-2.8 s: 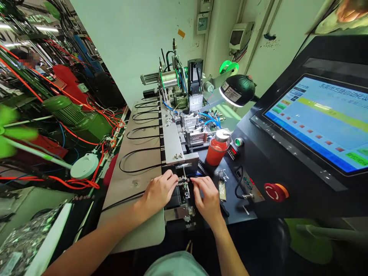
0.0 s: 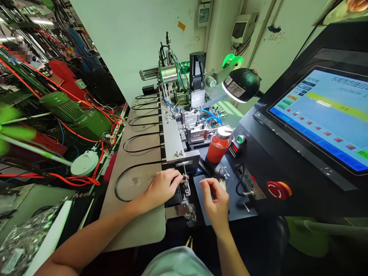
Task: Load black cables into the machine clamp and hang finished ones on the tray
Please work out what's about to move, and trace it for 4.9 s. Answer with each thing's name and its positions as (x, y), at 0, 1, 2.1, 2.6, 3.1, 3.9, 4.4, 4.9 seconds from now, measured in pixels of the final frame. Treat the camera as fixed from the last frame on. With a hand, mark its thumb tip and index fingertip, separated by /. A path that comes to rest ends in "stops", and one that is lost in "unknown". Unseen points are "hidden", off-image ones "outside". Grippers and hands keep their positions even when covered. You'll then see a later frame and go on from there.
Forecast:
black cable: (117, 185) (113, 183) (113, 185) (121, 162) stops
black cable: hidden hidden hidden (85, 201) (51, 223) (122, 191) (121, 206) (121, 199)
left hand: (181, 175)/(181, 184) (180, 179)/(184, 177) (178, 183)/(177, 185) (78, 188)/(75, 190) (63, 175)/(69, 174) (189, 191)/(186, 197) (187, 179)/(187, 187) (182, 176)/(182, 185)
right hand: (204, 182)/(200, 187) (189, 172)/(192, 183) (214, 187)/(209, 191) unknown

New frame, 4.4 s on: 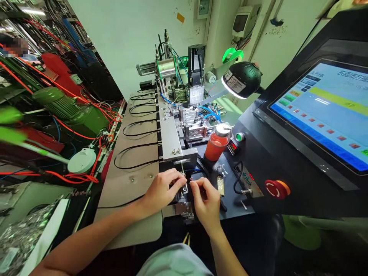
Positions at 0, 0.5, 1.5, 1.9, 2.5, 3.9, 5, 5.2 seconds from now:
black cable: (116, 205) (116, 198) (116, 198) (117, 197) (116, 197) (115, 188) (119, 168) (105, 179)
left hand: (184, 178)/(184, 186) (179, 175)/(179, 183) (179, 174)/(178, 183) (179, 174)/(179, 183) (181, 174)/(179, 182) (174, 176)/(175, 177) (124, 163)/(138, 161) (181, 176)/(184, 179)
right hand: (194, 182)/(192, 191) (199, 179)/(198, 189) (192, 175)/(189, 181) (192, 181)/(184, 178) (187, 171)/(190, 182) (208, 180)/(201, 176) (205, 191)/(199, 186) (203, 187)/(198, 185)

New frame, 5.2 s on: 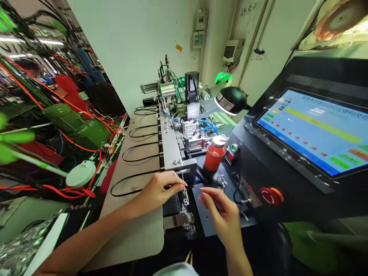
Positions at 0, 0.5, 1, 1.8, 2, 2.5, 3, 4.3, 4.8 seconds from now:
black cable: (113, 188) (118, 188) (118, 193) (117, 192) (117, 192) (114, 185) (114, 188) (120, 168) (120, 168)
black cable: hidden hidden hidden hidden hidden hidden hidden (37, 250) (113, 221)
left hand: (183, 185)/(185, 189) (189, 196)/(187, 202) (182, 188)/(181, 197) (179, 185)/(179, 194) (180, 185)/(179, 194) (178, 191)/(184, 189) (176, 188)/(175, 191) (58, 195)/(61, 196) (184, 195)/(183, 202)
right hand: (203, 197)/(199, 194) (194, 196)/(194, 204) (199, 191)/(196, 199) (191, 183)/(194, 194) (187, 181)/(191, 192) (188, 181)/(190, 192) (195, 190)/(187, 190) unknown

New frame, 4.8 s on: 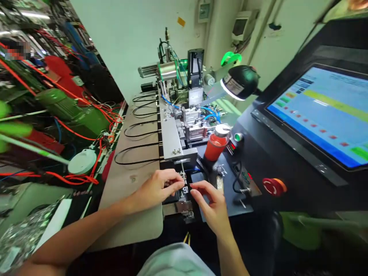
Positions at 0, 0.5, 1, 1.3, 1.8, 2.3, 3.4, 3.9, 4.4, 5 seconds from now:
black cable: (110, 209) (117, 197) (115, 205) (115, 203) (115, 203) (117, 190) (139, 169) hidden hidden (112, 173)
left hand: (183, 184)/(182, 190) (188, 185)/(185, 193) (180, 174)/(181, 182) (179, 174)/(179, 183) (180, 174)/(180, 181) (178, 180)/(185, 177) (123, 172)/(125, 178) unknown
right hand: (193, 190)/(190, 192) (193, 186)/(193, 194) (198, 178)/(196, 185) (200, 177)/(198, 184) (189, 170)/(191, 181) (187, 170)/(190, 181) (212, 189)/(204, 199) (205, 183)/(198, 199) (207, 185)/(200, 196) (191, 191)/(195, 201)

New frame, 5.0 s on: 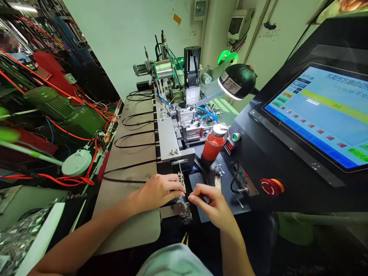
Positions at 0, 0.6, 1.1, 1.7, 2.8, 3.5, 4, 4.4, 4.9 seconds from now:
black cable: (106, 176) (107, 188) (107, 187) (103, 186) (106, 187) (111, 162) stops
black cable: hidden hidden hidden hidden hidden (62, 208) (42, 217) (111, 200) (113, 200)
left hand: (184, 191)/(183, 195) (178, 177)/(177, 185) (176, 176)/(176, 184) (176, 177)/(179, 176) (171, 182)/(170, 183) (68, 195)/(63, 193) (54, 161)/(62, 164) (185, 185)/(186, 191) (183, 184)/(182, 191)
right hand: (188, 193)/(192, 202) (196, 180)/(192, 185) (195, 177)/(193, 185) (185, 171)/(187, 182) (208, 190)/(202, 187) unknown

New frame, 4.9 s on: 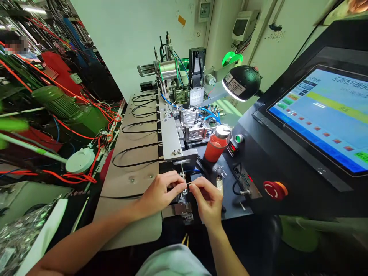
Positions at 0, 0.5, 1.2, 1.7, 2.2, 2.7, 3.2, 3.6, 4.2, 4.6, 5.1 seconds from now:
black cable: (116, 198) (114, 204) (113, 203) (115, 196) (116, 195) (107, 198) (109, 193) (111, 188) (114, 181) (115, 187) (111, 183)
left hand: (186, 184)/(185, 191) (179, 176)/(179, 184) (179, 174)/(180, 182) (175, 179)/(182, 180) (172, 178)/(172, 180) (157, 172)/(158, 177) unknown
right hand: (192, 184)/(190, 193) (204, 181)/(199, 186) (188, 172)/(190, 183) (187, 172)/(189, 182) (195, 179)/(187, 178) (211, 188)/(203, 187) (214, 190)/(204, 191) (212, 190)/(203, 191) (196, 187)/(191, 189) (194, 185)/(191, 189) (197, 182)/(193, 189)

